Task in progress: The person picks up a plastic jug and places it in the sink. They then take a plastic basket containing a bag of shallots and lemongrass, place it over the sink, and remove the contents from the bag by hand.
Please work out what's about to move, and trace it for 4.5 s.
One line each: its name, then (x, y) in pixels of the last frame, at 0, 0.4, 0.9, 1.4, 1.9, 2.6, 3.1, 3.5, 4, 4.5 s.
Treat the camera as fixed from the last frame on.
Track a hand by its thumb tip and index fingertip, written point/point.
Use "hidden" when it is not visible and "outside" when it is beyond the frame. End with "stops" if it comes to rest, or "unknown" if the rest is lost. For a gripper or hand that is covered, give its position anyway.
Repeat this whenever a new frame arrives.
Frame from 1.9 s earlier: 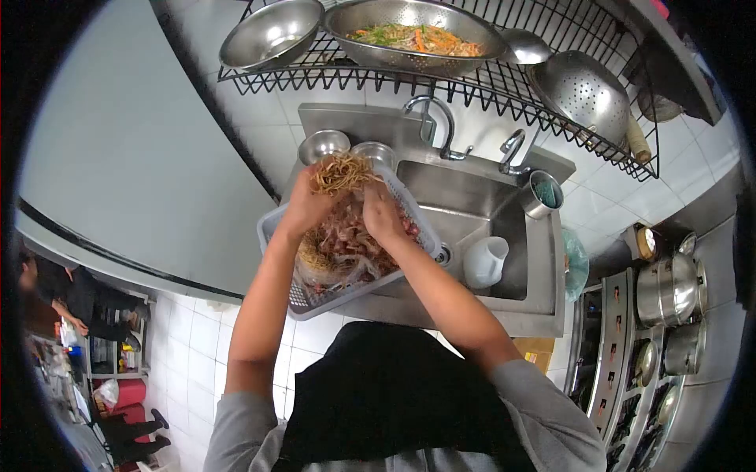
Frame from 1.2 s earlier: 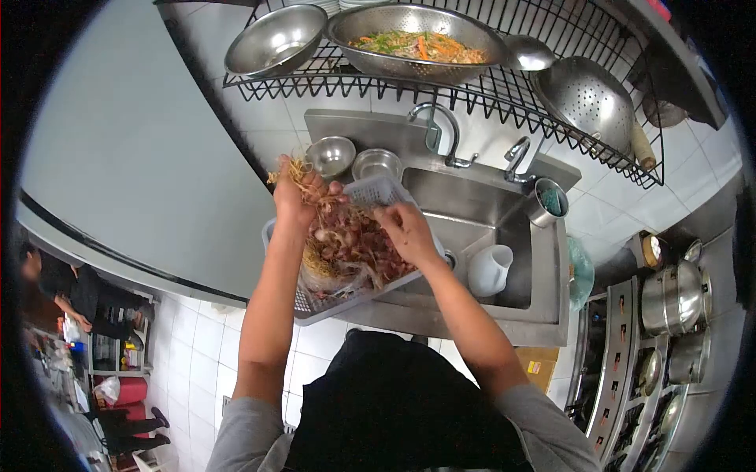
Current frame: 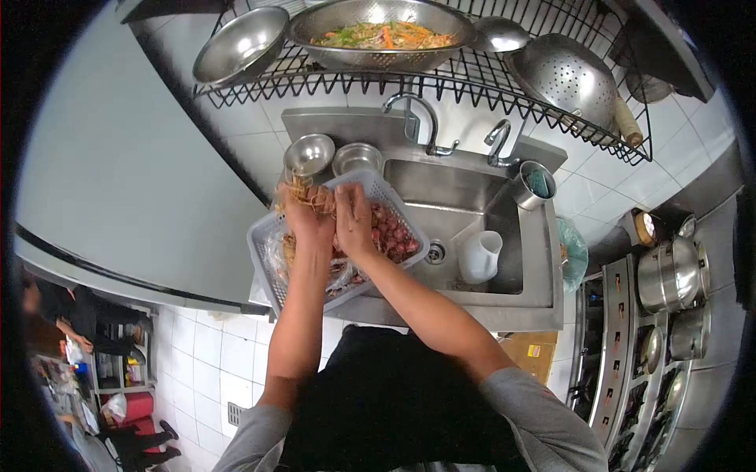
small bunch of dried shallot stalks: (307, 195) (299, 197) (302, 187) (297, 193) (310, 198) (292, 179) (312, 204) (314, 202) (304, 191) (279, 195)
left hand: (286, 182)/(304, 194) (276, 177)/(290, 194) (266, 171)/(291, 181) (291, 178)/(310, 186) (297, 173)/(313, 190) (276, 154)/(293, 171) (342, 225)/(337, 209) (334, 210)/(334, 203) (325, 189)/(325, 190) (288, 181)/(303, 186)
right hand: (338, 189)/(337, 191) (354, 182)/(354, 192) (345, 188)/(332, 189) (344, 186)/(341, 205) (363, 163)/(367, 178) (332, 219)/(327, 204) (328, 211)/(326, 190) (339, 194)/(343, 177) (336, 228)/(343, 202) (319, 200)/(332, 185)

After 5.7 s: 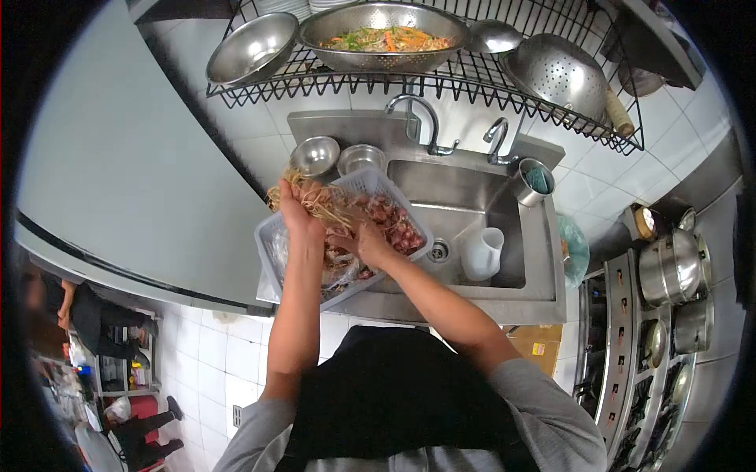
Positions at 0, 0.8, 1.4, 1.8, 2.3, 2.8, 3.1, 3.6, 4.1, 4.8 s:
small bunch of dried shallot stalks: (305, 196) (328, 215) (330, 218) (302, 216) (293, 221) (283, 219) (288, 198) (340, 192) (262, 202) (331, 202)
left hand: (280, 179)/(297, 186) (339, 224)/(340, 218) (340, 236)/(343, 225) (312, 226)/(314, 216) (300, 227)/(301, 219) (295, 219)/(297, 214) (303, 201)/(305, 194) (358, 204)/(357, 188) (274, 199)/(279, 201) (347, 211)/(348, 197)
right hand: (332, 238)/(331, 218) (345, 222)/(344, 214) (343, 228)/(342, 210) (363, 214)/(364, 209) (368, 204)/(368, 200) (373, 190)/(373, 185) (363, 173)/(363, 173) (337, 153)/(341, 153) (369, 171)/(373, 177) (351, 188)/(354, 199)

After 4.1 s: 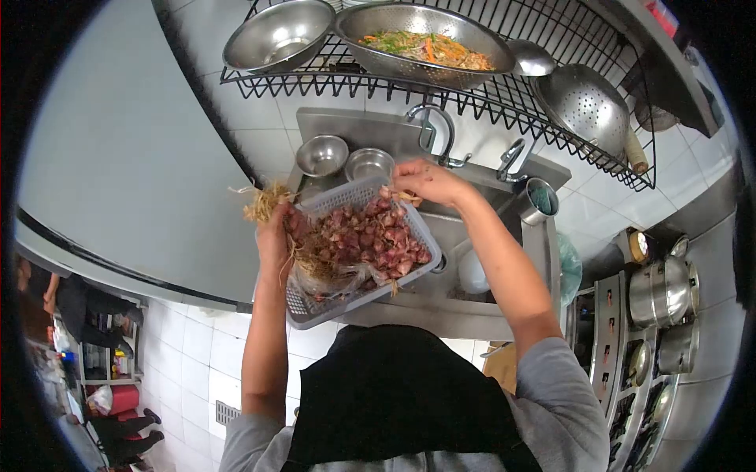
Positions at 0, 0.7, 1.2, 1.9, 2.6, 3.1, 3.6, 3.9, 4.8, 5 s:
gray plastic basket: (351, 251) (351, 251) (351, 251) (351, 251) (351, 251) (351, 251) (351, 251) (350, 249) (366, 248) (363, 249)
small bunch of dried shallot stalks: (272, 205) (348, 213) (325, 194) (297, 197) (325, 224) (314, 220) (253, 225) (239, 228) (315, 235) (312, 236)
large bunch of shallots with dried stalks: (319, 269) (319, 269) (319, 269) (319, 269) (319, 269) (319, 269) (319, 269) (296, 259) (332, 234) (344, 224)
left hand: (285, 203)/(291, 206) (364, 224)/(365, 208) (344, 196)/(351, 206) (310, 186)/(309, 207) (332, 232)/(332, 215) (325, 227)/(330, 219) (270, 226)/(274, 227) (256, 229)/(259, 226) (321, 257)/(314, 230) (301, 258)/(306, 234)
right hand: (391, 183)/(394, 190) (372, 200)/(373, 211) (371, 216)/(366, 209) (372, 218)/(375, 214) (351, 229)/(350, 221) (335, 233)/(343, 222) (366, 221)/(370, 211) (311, 271)/(316, 252) (343, 199)/(349, 194) (357, 197)/(357, 196)

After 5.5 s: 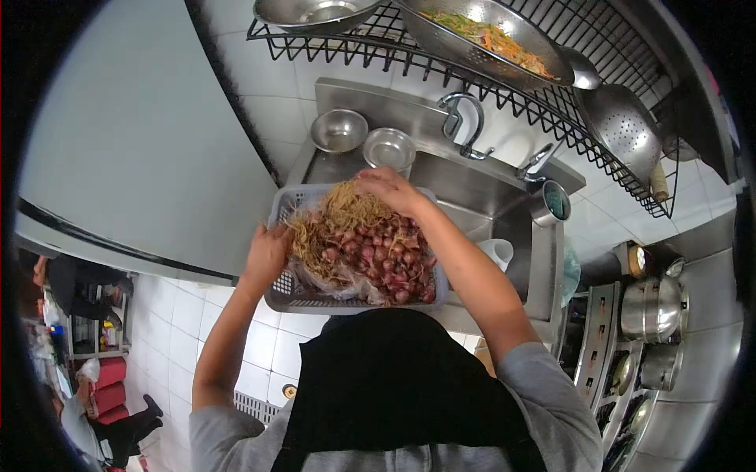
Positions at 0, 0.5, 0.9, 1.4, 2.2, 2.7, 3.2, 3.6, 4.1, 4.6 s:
gray plastic basket: (357, 249) (348, 248) (321, 250) (320, 248) (328, 242) stops
small bunch of dried shallot stalks: (302, 234) (270, 235) (251, 286) (273, 244) (293, 211) (263, 200) hidden hidden hidden hidden
large bunch of shallots with dried stalks: (357, 217) (353, 226) (320, 225) (293, 238) (282, 224) (294, 197) (317, 219) (320, 218) (306, 239) (313, 214)
left hand: (285, 247)/(291, 234) (274, 251)/(271, 237) (263, 296)/(257, 287) (280, 268)/(257, 244) (323, 233)/(296, 194) (294, 212)/(293, 213) (295, 208)/(298, 191) (293, 211)/(294, 196) (258, 211)/(275, 210) (299, 197)/(300, 184)
right hand: (359, 186)/(358, 181) (373, 205)/(363, 197) (346, 202)/(342, 197) (322, 215)/(314, 210) (317, 184)/(315, 180) (332, 173)/(325, 155) (345, 193)/(342, 190) (329, 183)/(340, 178) (333, 194)/(323, 193) (308, 202)/(312, 196)

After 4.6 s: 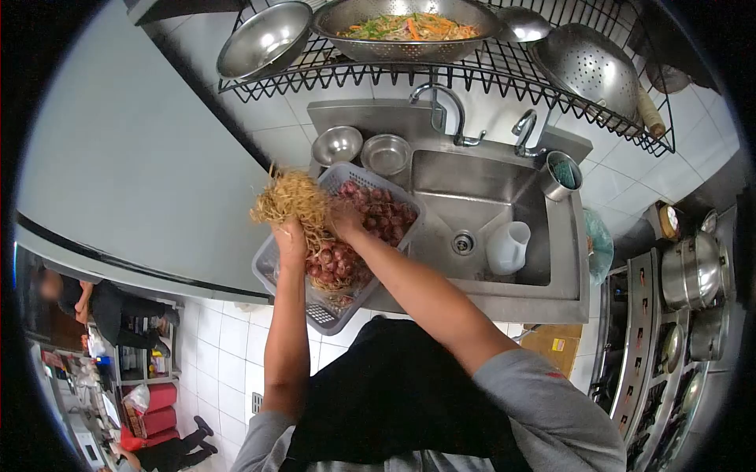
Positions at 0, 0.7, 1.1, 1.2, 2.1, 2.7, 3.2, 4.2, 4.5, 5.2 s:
large bunch of shallots with dried stalks: (305, 219) (308, 237) (303, 226) (305, 224) (299, 220) (298, 234) (294, 218) (289, 213) (301, 212) (280, 216)
left hand: (292, 208)/(294, 196) (288, 221)/(292, 211) (281, 204)/(291, 203) (287, 204)/(296, 200) (276, 211)/(290, 204) (274, 226)/(279, 214) (267, 208)/(288, 199) (266, 205)/(272, 194) (285, 209)/(283, 200) (270, 210)/(266, 198)
right hand: (313, 213)/(318, 208) (332, 202)/(344, 204) (332, 213)/(318, 210) (327, 212)/(320, 207) (320, 214)/(323, 200) (345, 178)/(357, 180) (316, 213)/(316, 203) (319, 207)/(319, 212) (321, 195)/(333, 195) (322, 196)/(336, 192)

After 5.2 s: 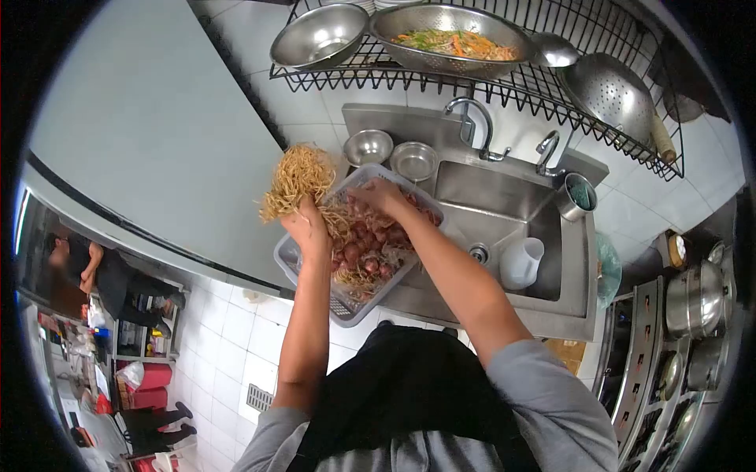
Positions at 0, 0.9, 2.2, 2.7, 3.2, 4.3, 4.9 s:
large bunch of shallots with dried stalks: (317, 203) (331, 199) (329, 209) (307, 202) (322, 212) (344, 184) (349, 196)
left hand: (307, 195)/(304, 184) (327, 192)/(324, 183) (317, 203)/(317, 195) (288, 186)/(295, 180) (318, 204)/(314, 196) (356, 189)/(348, 179) (355, 199)/(351, 191)
right hand: (353, 191)/(365, 190) (350, 193)/(353, 197) (367, 180)/(374, 188) (352, 200)/(330, 210) (341, 202)/(347, 202) (376, 203)/(360, 206) (360, 186)/(368, 193)

